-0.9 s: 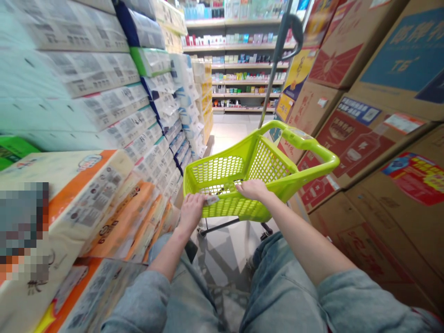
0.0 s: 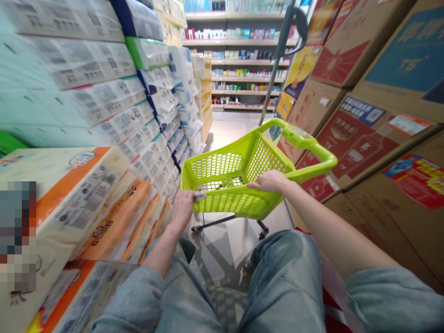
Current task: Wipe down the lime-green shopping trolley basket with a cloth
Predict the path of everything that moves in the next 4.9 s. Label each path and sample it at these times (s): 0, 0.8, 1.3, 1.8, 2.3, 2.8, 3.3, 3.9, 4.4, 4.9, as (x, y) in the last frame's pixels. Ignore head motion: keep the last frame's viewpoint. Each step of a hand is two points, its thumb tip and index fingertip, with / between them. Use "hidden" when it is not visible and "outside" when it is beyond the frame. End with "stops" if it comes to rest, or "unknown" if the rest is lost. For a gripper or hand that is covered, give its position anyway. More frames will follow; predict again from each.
lime-green shopping trolley: (246, 171) (242, 172) (242, 172) (238, 172) (240, 173) (237, 172) (241, 173) stops
crumpled grey-white cloth: (199, 195) (230, 190) (229, 189) (212, 184) (205, 187) (214, 202) (216, 197) (210, 198) (213, 202) (216, 206)
left hand: (193, 197)/(195, 197) (225, 193)/(226, 190) (225, 190)/(223, 190) (207, 184)/(210, 186) (204, 195)/(205, 186) (210, 199)/(214, 201) (213, 198)/(218, 197) (208, 195)/(210, 192) (208, 197)/(210, 194) (215, 203)/(217, 200)
right hand: (246, 186)/(261, 188) (243, 186)/(259, 188) (242, 184)/(257, 186) (237, 185)/(253, 186) (237, 184)/(253, 185) (233, 182)/(250, 183) (231, 181)/(246, 185) stops

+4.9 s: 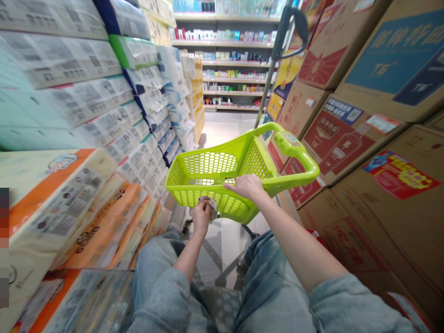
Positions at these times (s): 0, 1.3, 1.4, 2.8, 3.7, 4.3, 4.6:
crumpled grey-white cloth: (210, 206) (219, 208) (221, 205) (224, 204) (210, 208) (209, 205) (205, 208)
left hand: (208, 203)/(210, 200) (216, 202)/(220, 196) (218, 200)/(221, 195) (222, 205)/(227, 199) (204, 204)/(206, 198) (203, 201)/(207, 196) (199, 203)/(202, 197)

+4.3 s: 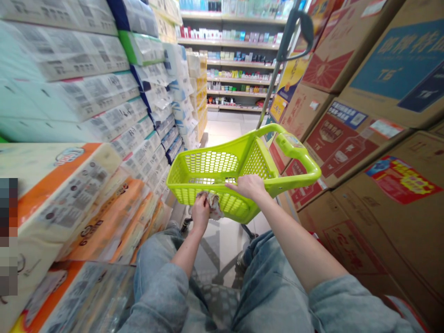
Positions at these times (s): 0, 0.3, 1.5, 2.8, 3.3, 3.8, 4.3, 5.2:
crumpled grey-white cloth: (212, 203) (207, 206) (203, 209) (194, 205) (196, 205) (195, 206) (199, 200) (184, 179)
left hand: (206, 199)/(209, 194) (201, 201)/(204, 196) (197, 203)/(200, 200) (193, 203)/(194, 196) (193, 203)/(195, 197) (193, 207)/(194, 200) (199, 201)/(199, 195) (189, 186)/(190, 180)

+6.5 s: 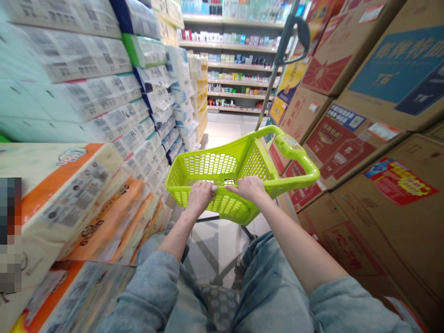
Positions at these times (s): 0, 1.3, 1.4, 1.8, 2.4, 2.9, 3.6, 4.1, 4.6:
crumpled grey-white cloth: (212, 189) (191, 186) (193, 187) (194, 191) (215, 195) (219, 200) (215, 209) (211, 214) (204, 214)
left hand: (212, 191)/(212, 187) (192, 190)/(190, 189) (193, 191)/(191, 190) (195, 195)/(192, 195) (214, 200)/(212, 198) (217, 207)/(217, 202) (213, 213)/(213, 213) (208, 217)/(212, 210) (205, 215)/(207, 209)
right hand: (225, 186)/(241, 188) (232, 178)/(243, 183) (233, 178)/(244, 182) (237, 177)/(246, 180) (220, 183)/(226, 189) (229, 184)/(233, 189) (225, 189)/(229, 194) (219, 191)/(225, 196) (219, 192)/(225, 197)

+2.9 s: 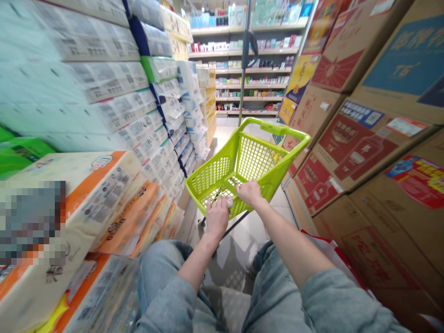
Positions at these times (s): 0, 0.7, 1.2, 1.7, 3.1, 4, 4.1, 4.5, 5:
lime-green shopping trolley: (243, 171) (245, 173) (247, 172) (248, 173) (253, 174) (260, 176) (260, 176) (263, 176) (266, 176)
crumpled grey-white cloth: (228, 202) (225, 210) (220, 214) (213, 215) (197, 179) (203, 178) (203, 178) (208, 180) (210, 179)
left hand: (226, 208)/(226, 203) (223, 214)/(222, 214) (217, 218)/(221, 211) (214, 216)/(217, 210) (199, 188)/(197, 185) (204, 187)/(202, 190) (204, 188)/(202, 189) (207, 189)/(204, 188) (209, 189)/(206, 187)
right hand: (237, 186)/(242, 190) (234, 191)/(238, 196) (228, 192)/(234, 198) (228, 193)/(234, 199) (234, 194)/(240, 202) (240, 198)/(245, 205) (240, 198)/(246, 205) (246, 197)/(251, 205) (244, 198)/(251, 206)

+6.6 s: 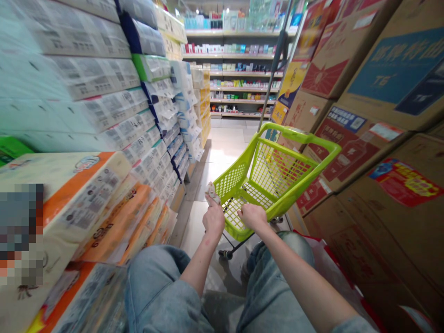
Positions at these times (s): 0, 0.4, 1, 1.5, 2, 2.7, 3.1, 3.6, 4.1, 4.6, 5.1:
crumpled grey-white cloth: (212, 195) (216, 201) (209, 189) (215, 212) (207, 210) (206, 212) (204, 209) (205, 209) (210, 211) (213, 216) (208, 211)
left hand: (218, 206)/(206, 196) (227, 215)/(214, 203) (211, 194)/(204, 188) (219, 222)/(219, 216) (212, 214)/(214, 213) (214, 216)/(214, 213) (211, 212)/(212, 209) (213, 212)/(207, 207) (214, 211)/(213, 211) stops
right hand: (239, 210)/(243, 213) (240, 210)/(244, 214) (233, 209)/(238, 214) (234, 211)/(239, 215) (233, 209)/(238, 214) (228, 210)/(235, 216) (229, 209)/(235, 214) (231, 209)/(236, 215) (232, 208)/(237, 214) stops

